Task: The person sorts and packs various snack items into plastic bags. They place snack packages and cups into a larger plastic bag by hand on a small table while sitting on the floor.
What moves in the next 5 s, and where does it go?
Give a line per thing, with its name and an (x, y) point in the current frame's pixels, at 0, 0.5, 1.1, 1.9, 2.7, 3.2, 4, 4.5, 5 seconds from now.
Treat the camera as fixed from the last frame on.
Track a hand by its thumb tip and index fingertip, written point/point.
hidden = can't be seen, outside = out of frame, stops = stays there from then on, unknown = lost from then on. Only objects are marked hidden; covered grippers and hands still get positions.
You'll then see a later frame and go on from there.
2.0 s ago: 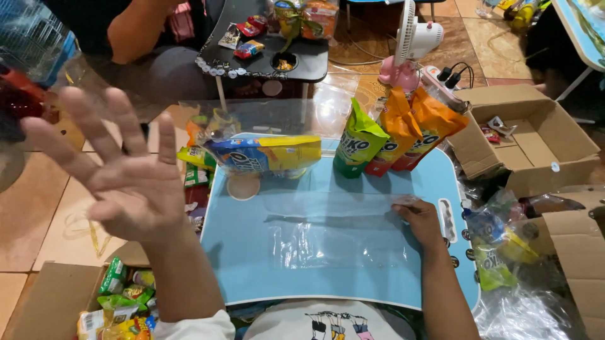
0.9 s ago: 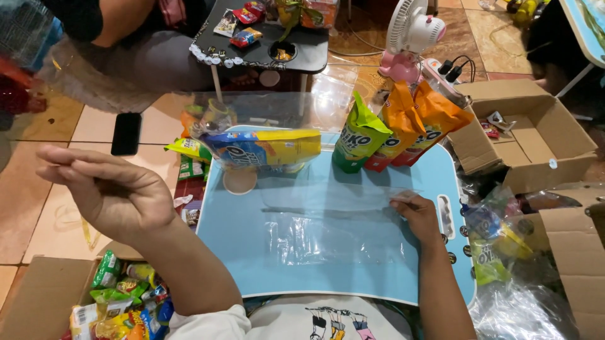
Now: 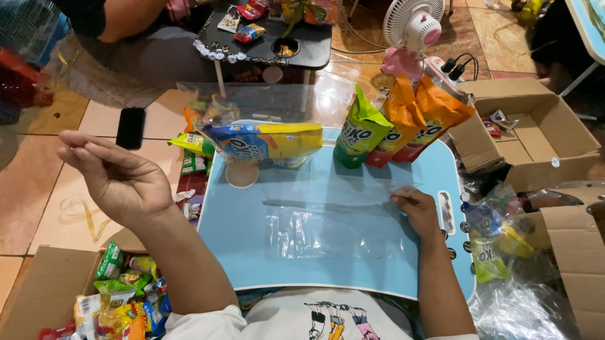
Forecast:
clear plastic bag: (336, 220) (335, 220) (336, 219) (339, 226) (337, 223) (349, 228) (339, 221) (334, 227) (337, 217)
left hand: (82, 154)/(63, 150) (79, 154)/(58, 148) (127, 87)/(98, 69) (271, 205)/(247, 171) (255, 167)/(234, 162) (372, 191)/(371, 160) (284, 207)/(263, 184) (282, 213)/(282, 207) (281, 213)/(276, 215)
right hand: (393, 198)/(391, 192) (391, 197)/(389, 193) (392, 196)/(390, 191) (394, 198)/(393, 200) (392, 199)/(398, 204) (393, 197)/(396, 198) (395, 192)/(397, 193) (462, 215)/(472, 185) unknown

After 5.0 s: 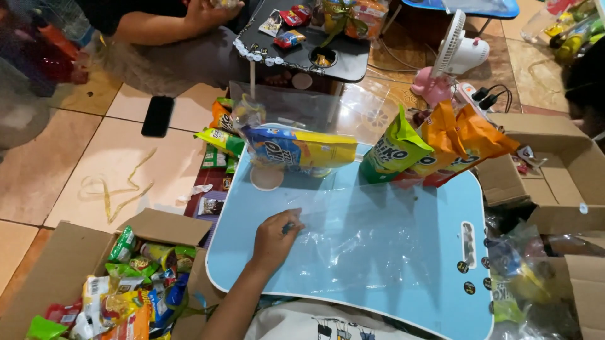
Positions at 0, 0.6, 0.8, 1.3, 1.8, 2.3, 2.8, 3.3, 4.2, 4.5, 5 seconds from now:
clear plastic bag: (357, 236) (346, 232) (340, 230) (338, 234) (337, 237) (329, 232) (328, 236) (357, 254) (382, 255) (386, 260) (384, 211)
left hand: (300, 225)/(296, 225) (301, 225)/(297, 218) (302, 231)/(299, 218) (307, 237)/(308, 221) (305, 231)/(310, 234) (308, 260)/(303, 272) (331, 304)/(348, 271) (328, 319)/(344, 306) (358, 286)/(320, 290) (332, 310)/(337, 275) (165, 253)/(137, 245)

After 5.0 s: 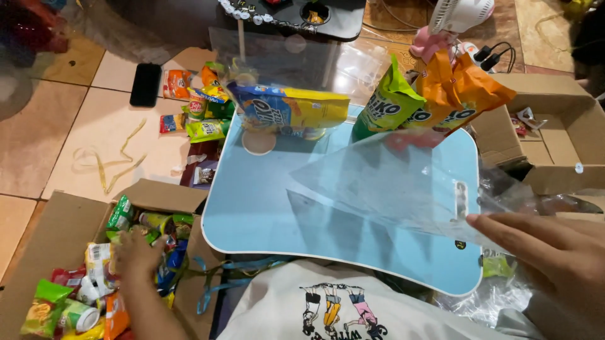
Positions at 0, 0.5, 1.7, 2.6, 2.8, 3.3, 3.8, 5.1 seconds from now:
clear plastic bag: (388, 184) (378, 203) (379, 173) (332, 200) (333, 201) (337, 195) (334, 187) (373, 205)
yellow-green snack cup: (156, 223) (155, 222) (167, 234) (390, 298) (397, 292) (395, 274) (394, 249) (477, 264)
left hand: (165, 233)/(137, 225) (174, 232)/(159, 222) (145, 222)/(158, 214) (327, 296)/(347, 288) (330, 312)/(349, 303) (348, 287)/(353, 275) (299, 223)/(306, 219) (392, 273)/(367, 283)
right hand: (525, 247)/(471, 217) (489, 264)/(442, 227) (453, 233)/(435, 216) (383, 265)/(373, 228) (383, 268)/(388, 219) (392, 287)/(391, 250) (392, 272)/(402, 241) (481, 282)/(510, 257)

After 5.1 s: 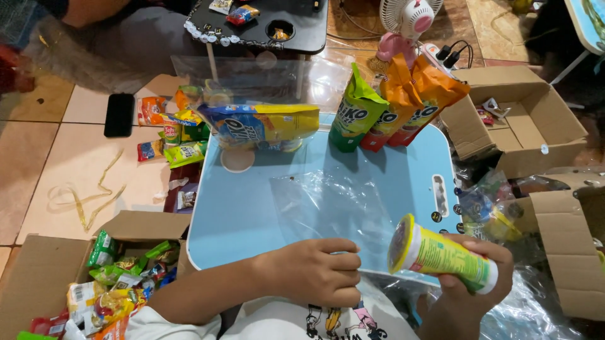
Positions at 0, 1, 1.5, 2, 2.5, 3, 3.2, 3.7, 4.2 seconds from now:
clear plastic bag: (336, 212) (306, 210) (301, 207) (298, 207) (302, 203) (292, 211) (291, 210) (341, 217) (431, 213)
yellow-green snack cup: (441, 256) (406, 253) (415, 251) (380, 249) (380, 251) (379, 257) (378, 255) (351, 229) (436, 194)
left hand: (359, 276)/(337, 289) (358, 269)/(338, 280) (344, 253)/(338, 259) (344, 259)/(342, 249) (357, 266)/(341, 272) (342, 254)/(332, 251) (343, 254)/(338, 253) (413, 284)/(410, 284) (407, 305)/(430, 298)
right hand: (445, 273)/(470, 246) (404, 276)/(428, 247) (418, 273)/(453, 251) (378, 268)/(392, 248) (376, 271)/(389, 249) (382, 276)/(387, 255) (380, 275)/(379, 259) (370, 248)/(364, 237) (453, 204)/(431, 185)

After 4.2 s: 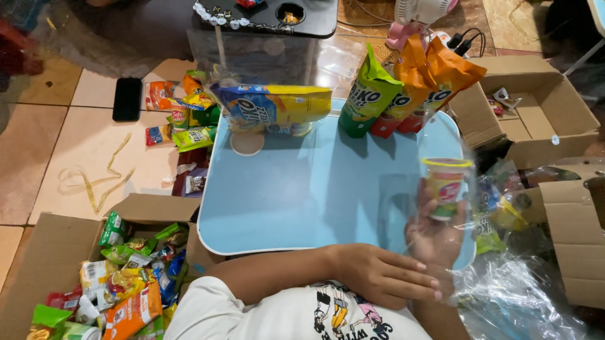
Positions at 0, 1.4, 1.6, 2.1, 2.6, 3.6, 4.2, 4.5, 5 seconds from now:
clear plastic bag: (440, 208) (390, 229) (381, 229) (386, 237) (394, 238) (403, 220) (391, 220) (392, 217) (386, 232)
yellow-green snack cup: (445, 189) (370, 193) (350, 206) (344, 203) (349, 196) (373, 212) (372, 213) (375, 214) (369, 215)
left hand: (413, 300)/(436, 293) (313, 167)/(353, 151) (318, 158)/(344, 130) (313, 157)/(346, 140) (317, 162)/(356, 160) (314, 228)/(319, 213) (301, 217)/(304, 219) (299, 212)/(301, 215) (295, 213)/(300, 214)
right hand: (462, 199)/(440, 179) (373, 207)/(368, 199) (359, 217)/(351, 211) (359, 219)/(344, 213) (366, 215)/(347, 210) (376, 230)/(375, 214) (384, 209)/(392, 214) (390, 212)/(395, 216) (463, 287)/(416, 242)

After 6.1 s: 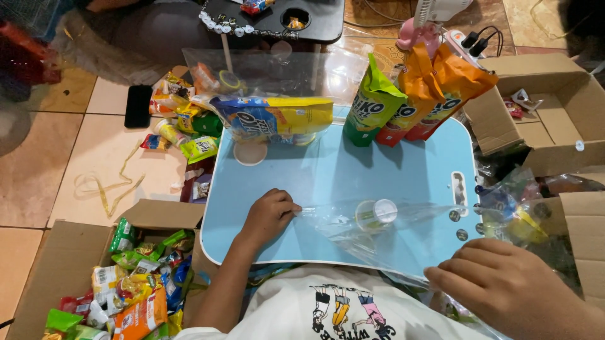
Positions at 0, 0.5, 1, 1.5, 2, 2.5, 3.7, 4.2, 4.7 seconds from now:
clear plastic bag: (388, 236) (379, 235) (386, 240) (381, 235) (383, 240) (384, 243) (377, 254) stops
yellow-green snack cup: (376, 214) (376, 214) (376, 214) (376, 214) (376, 214) (376, 214) (365, 220) (365, 221) (355, 221)
left hand: (294, 210)/(300, 210) (286, 207)/(293, 207) (286, 209)/(293, 208) (286, 209)/(293, 208) (285, 208)/(292, 207) (285, 208)/(292, 206) (284, 213)/(286, 214) (285, 214)/(289, 212) (157, 218)/(154, 201)
right hand: (452, 294)/(428, 274) (506, 259)/(498, 237) (427, 250)/(424, 219) (432, 270)/(470, 221) (474, 256)/(477, 242) (478, 237)/(482, 214) (369, 243)/(373, 208) (371, 241)/(374, 207) (373, 242)/(377, 205)

